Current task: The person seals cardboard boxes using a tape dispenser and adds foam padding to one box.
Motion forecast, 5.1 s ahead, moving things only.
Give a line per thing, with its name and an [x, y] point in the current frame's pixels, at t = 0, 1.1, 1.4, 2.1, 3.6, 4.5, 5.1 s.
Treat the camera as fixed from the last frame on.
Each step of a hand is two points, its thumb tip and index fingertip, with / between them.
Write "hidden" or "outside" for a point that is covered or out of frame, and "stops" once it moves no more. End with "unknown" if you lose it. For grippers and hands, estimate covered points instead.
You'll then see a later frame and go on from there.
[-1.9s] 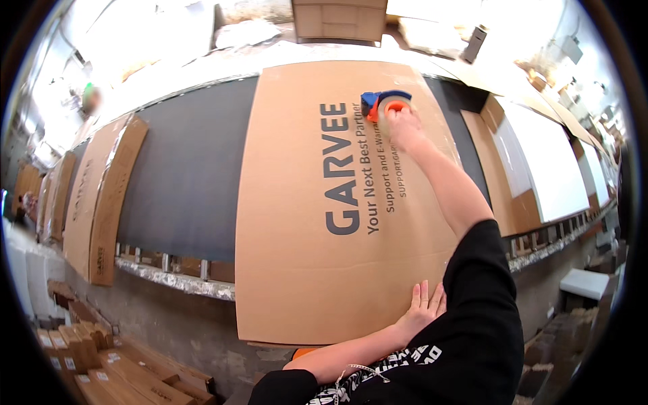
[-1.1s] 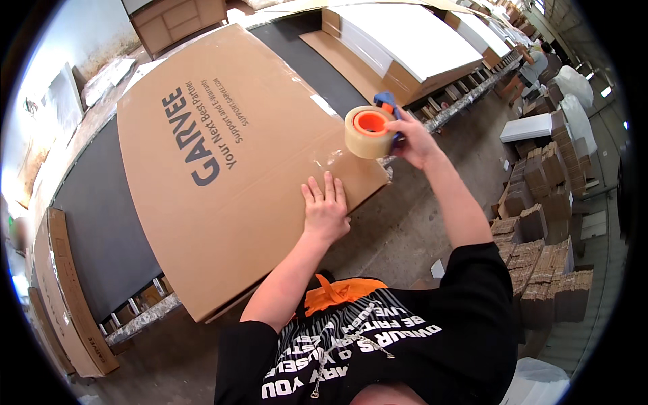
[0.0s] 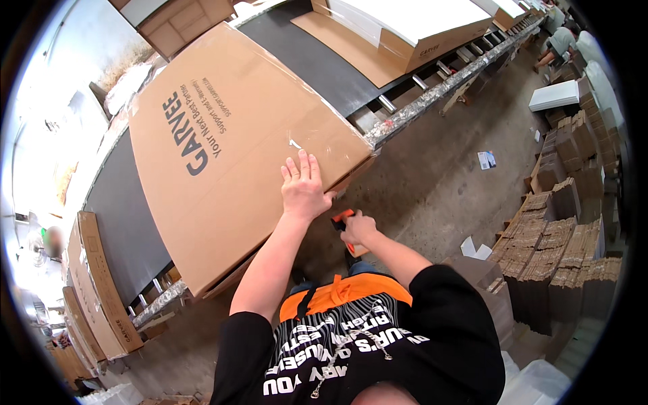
blue and orange tape dispenser: [351, 233] [253, 287] [302, 286] [387, 174] [183, 323] [205, 312] [198, 329]
taped GARVEE cardboard box: [238, 157] [181, 195] [218, 174] [242, 140] [170, 237] [185, 241] [195, 213]
left hand: [331, 195]/[310, 156] [232, 276]/[200, 245] [220, 284]/[190, 256] [334, 198]/[318, 159] [208, 295]/[214, 288] [191, 302]/[206, 286] [190, 293]/[207, 290]
right hand: [345, 235]/[347, 222] [254, 296]/[259, 288] [307, 287]/[302, 269] [397, 172]/[369, 164] [186, 327]/[194, 308] [210, 315]/[215, 295] [202, 335]/[193, 319]

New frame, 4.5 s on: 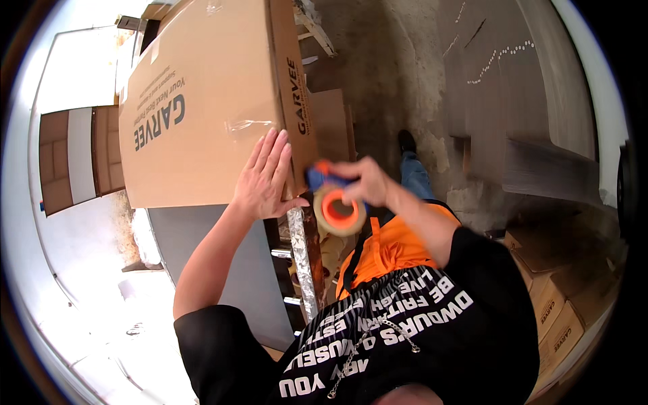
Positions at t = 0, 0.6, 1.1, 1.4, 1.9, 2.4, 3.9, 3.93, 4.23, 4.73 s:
blue and orange tape dispenser: [335, 199] [348, 222] [372, 27] [312, 0] outside [343, 14] outside outside outside outside
taped GARVEE cardboard box: [213, 116] [207, 108] [207, 126] [206, 138] [203, 149] [193, 147] [188, 167] stops
left hand: [307, 203]/[287, 143] [298, 200]/[301, 159] [299, 10]/outside outside [275, 7]/[249, 2] [278, 15]/[260, 15] outside outside outside outside
right hand: [346, 200]/[324, 173] [362, 225]/[332, 221] [384, 20]/[369, 8] outside outside/[309, 12] [357, 6]/[332, 20] outside outside outside outside

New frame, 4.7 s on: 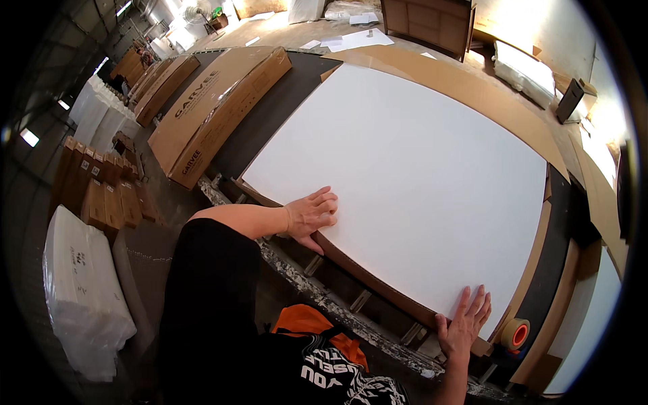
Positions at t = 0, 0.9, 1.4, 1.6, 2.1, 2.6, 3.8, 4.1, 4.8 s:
GARVEE cardboard box with white foam lining: [405, 192] [356, 176] [421, 199] [413, 188] [421, 182] [405, 174] [388, 180] [367, 166] [356, 181]
left hand: [318, 254]/[333, 224] [298, 182]/[291, 150] [318, 212]/[318, 185] [305, 211]/[303, 185] [303, 227]/[300, 199] [313, 226]/[313, 200] [314, 216]/[316, 189] [329, 214]/[327, 185] [357, 260]/[389, 217]
right hand: [437, 316]/[470, 291] [347, 278]/[361, 232] [329, 261]/[342, 221] [488, 216]/[524, 197] [556, 173]/[554, 177] [552, 169]/[548, 170] [533, 231]/[534, 230] [447, 299]/[482, 289] [407, 296]/[438, 275]

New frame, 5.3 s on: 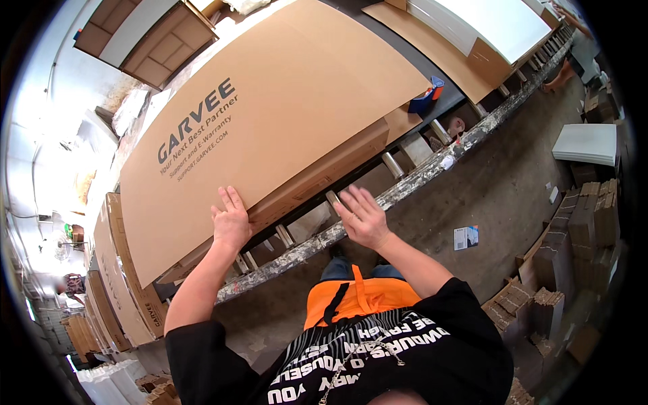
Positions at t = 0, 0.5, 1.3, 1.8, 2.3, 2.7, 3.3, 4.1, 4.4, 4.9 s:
blue and orange tape dispenser: [427, 95] [427, 95] [427, 95] [427, 95] [430, 131] [333, 123] [348, 201] [306, 266] [191, 210] [243, 273]
GARVEE cardboard box with white foam lining: [258, 142] [285, 120] [301, 115] [286, 99] [262, 111] [231, 150] [231, 166] [197, 196] [188, 202] [183, 213]
left hand: [247, 227]/[226, 188] [256, 114]/[252, 104] [236, 46]/[229, 45] [298, 206]/[302, 166] [289, 206]/[293, 168] [291, 193]/[293, 148] [283, 197]/[294, 158] [215, 253]/[207, 230] [217, 251]/[212, 234] [213, 256]/[207, 241]
right hand: [346, 209]/[339, 194] [336, 151]/[341, 145] [328, 170]/[331, 162] [427, 116]/[431, 123] [434, 137]/[441, 131] [334, 114]/[329, 77] [342, 199]/[350, 192] [315, 266]/[319, 231] [177, 205]/[184, 182] [240, 269]/[247, 259]

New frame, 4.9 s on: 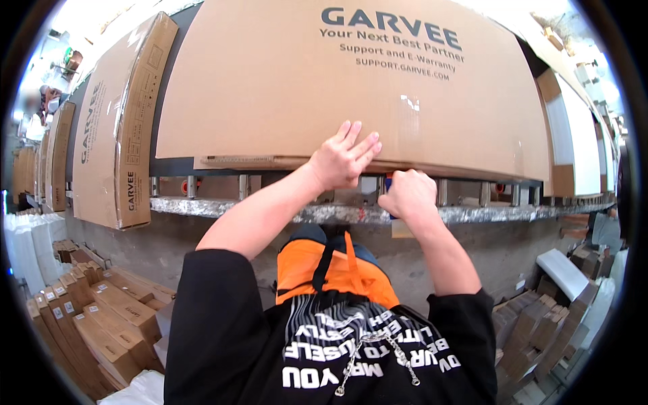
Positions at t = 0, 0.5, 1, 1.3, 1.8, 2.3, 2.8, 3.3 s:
blue and orange tape dispenser: [401, 208] [426, 138] [400, 112] stops
GARVEE cardboard box with white foam lining: [364, 91] [332, 84] [295, 79] [309, 86] [266, 80] [260, 86] [256, 89] [313, 95]
left hand: [359, 164]/[377, 145] [170, 153]/[161, 153] [197, 139]/[197, 131] [237, 178]/[207, 147] [226, 162]/[228, 154] [229, 169]/[232, 164] [241, 188]/[235, 186] [241, 192]/[246, 144]
right hand: [389, 200]/[398, 192] [439, 148]/[444, 125] [257, 170]/[255, 155] [263, 169]/[264, 153] [281, 32]/[295, 13] outside [255, 92]/[275, 70] [267, 175]/[268, 155]

